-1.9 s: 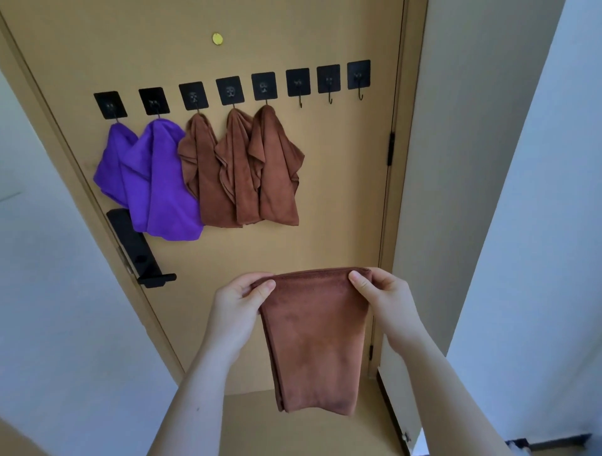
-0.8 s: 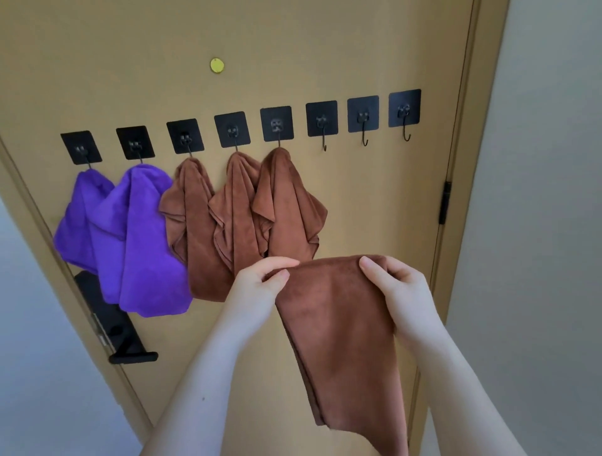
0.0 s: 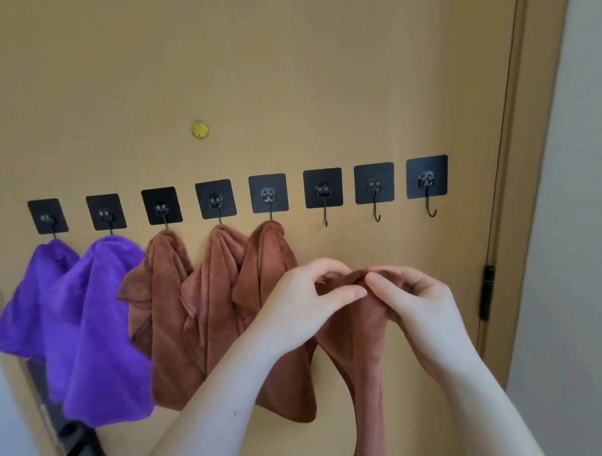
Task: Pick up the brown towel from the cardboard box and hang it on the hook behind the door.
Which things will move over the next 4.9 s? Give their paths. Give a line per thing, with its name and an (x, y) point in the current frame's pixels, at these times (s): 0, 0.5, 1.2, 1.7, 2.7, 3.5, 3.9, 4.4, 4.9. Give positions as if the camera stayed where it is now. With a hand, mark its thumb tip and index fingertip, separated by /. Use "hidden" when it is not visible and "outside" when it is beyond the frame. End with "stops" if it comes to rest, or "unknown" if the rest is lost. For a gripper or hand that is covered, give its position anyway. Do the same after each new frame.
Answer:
brown towel: (362, 348) (335, 295) (338, 282) (335, 292) (333, 298) (330, 304) (325, 307) (326, 294) (327, 297)
left hand: (363, 287)/(359, 274) (334, 226)/(336, 232) (317, 200)/(310, 205) (315, 223)/(322, 220) (329, 220)/(339, 227) (325, 218)/(338, 219) (332, 222)/(338, 221) (332, 226)/(338, 221) (331, 231)/(337, 221)
right hand: (370, 278)/(367, 274) (356, 220)/(354, 235) (342, 204)/(345, 195) (340, 220)/(341, 220) (335, 237)/(326, 242) (313, 254)/(303, 251) (314, 276)/(304, 275) (313, 305)/(305, 307) (319, 351)/(313, 353)

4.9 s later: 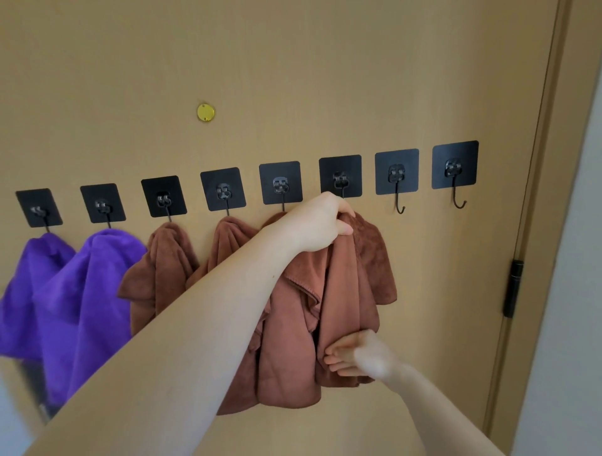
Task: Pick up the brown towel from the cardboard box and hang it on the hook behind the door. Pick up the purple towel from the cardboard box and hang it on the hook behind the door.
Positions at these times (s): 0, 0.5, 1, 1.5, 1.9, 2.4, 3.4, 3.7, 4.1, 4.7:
brown towel: (343, 296) (344, 296) (346, 294) (350, 295) (357, 295) (357, 303) hidden hidden hidden hidden
left hand: (350, 226)/(355, 215) (350, 227)/(355, 216) (348, 233)/(350, 214) (344, 232)/(344, 208) (349, 244)/(348, 204) (304, 274)/(308, 265) unknown
right hand: (333, 353)/(327, 355) (337, 366)/(331, 368) (344, 370)/(337, 374) (349, 383)/(346, 389) (325, 392)/(334, 396) (258, 370)/(256, 369) unknown

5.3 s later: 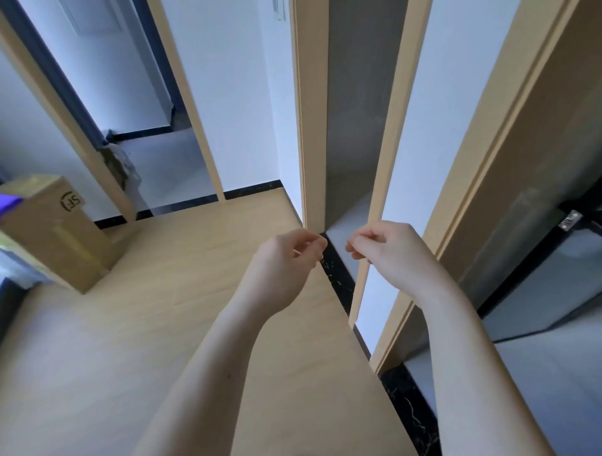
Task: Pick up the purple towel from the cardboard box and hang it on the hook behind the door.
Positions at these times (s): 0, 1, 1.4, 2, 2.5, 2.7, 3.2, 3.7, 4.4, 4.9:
left hand: (319, 238)/(326, 243) (179, 182)/(186, 185) (171, 155)/(177, 158) (110, 167)/(115, 168) (36, 169)/(44, 171) (23, 168)/(33, 171) (8, 152)/(16, 153) (0, 144)/(7, 145) outside outside
right hand: (356, 239)/(347, 248) (204, 180)/(203, 187) (187, 154)/(187, 159) (125, 162)/(125, 166) (53, 164)/(52, 169) (38, 163)/(38, 168) (17, 152)/(19, 154) (6, 144)/(8, 146) outside outside

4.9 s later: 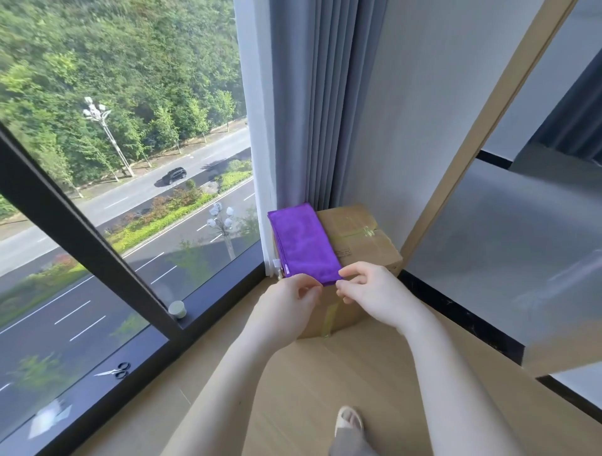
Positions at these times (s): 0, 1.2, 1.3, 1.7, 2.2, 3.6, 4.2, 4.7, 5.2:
purple towel: (305, 244) (305, 244) (305, 244) (305, 244) (305, 244) (302, 246) (306, 232) (328, 212) (372, 174)
left hand: (316, 286)/(323, 295) (304, 208)/(307, 213) (299, 206)/(302, 211) (286, 206)/(290, 211) (274, 207)/(280, 207) (272, 213)/(277, 207) (286, 190)/(285, 191) (313, 164)/(321, 162) (349, 136)/(361, 136)
right hand: (337, 280)/(337, 274) (335, 196)/(333, 198) (330, 195)/(329, 198) (315, 202)/(314, 205) (301, 206)/(302, 204) (303, 206)/(299, 204) (317, 191)/(312, 188) (346, 170)/(345, 171) (398, 146)/(394, 150)

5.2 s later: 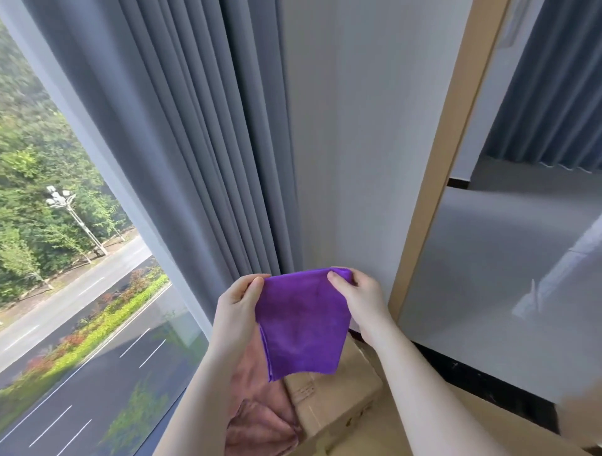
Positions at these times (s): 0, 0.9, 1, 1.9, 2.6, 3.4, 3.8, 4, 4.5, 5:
purple towel: (303, 322) (442, 345) (469, 367) hidden hidden hidden hidden hidden hidden hidden
left hand: (258, 278)/(273, 278) (420, 273)/(436, 273) (450, 290)/(468, 292) unknown
right hand: (330, 273)/(327, 277) (529, 329)/(517, 329) (569, 362)/(557, 362) unknown

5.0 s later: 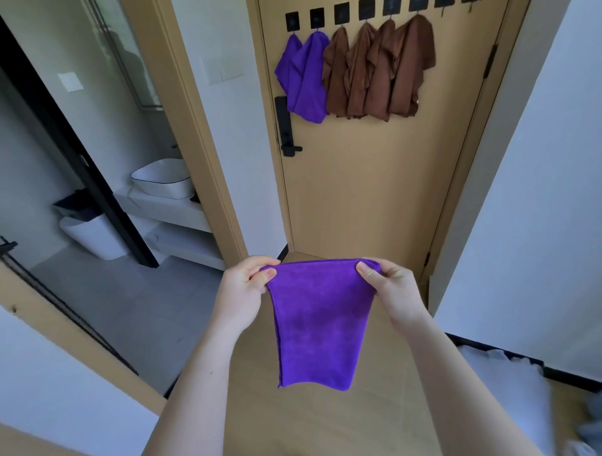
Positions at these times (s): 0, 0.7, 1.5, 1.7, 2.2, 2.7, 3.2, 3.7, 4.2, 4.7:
purple towel: (320, 322) (347, 223) (411, 182) (412, 181) (398, 155) (384, 136) (396, 118) (423, 84) (433, 60) (433, 47)
left hand: (269, 271)/(281, 263) (314, 190)/(322, 183) (378, 157)/(386, 151) (379, 153)/(387, 148) (371, 133)/(376, 128) (365, 114)/(369, 109) (376, 100)/(383, 95) (426, 64)/(423, 70) (431, 42)/(439, 33) (441, 26)/(445, 22)
right hand: (360, 266)/(352, 267) (388, 188)/(382, 188) (445, 154)/(440, 154) (445, 149)/(439, 148) (427, 128)/(423, 127) (408, 108)/(405, 109) (411, 87)/(408, 88) (433, 53)/(430, 50) (442, 32)/(440, 33) (447, 13)/(446, 15)

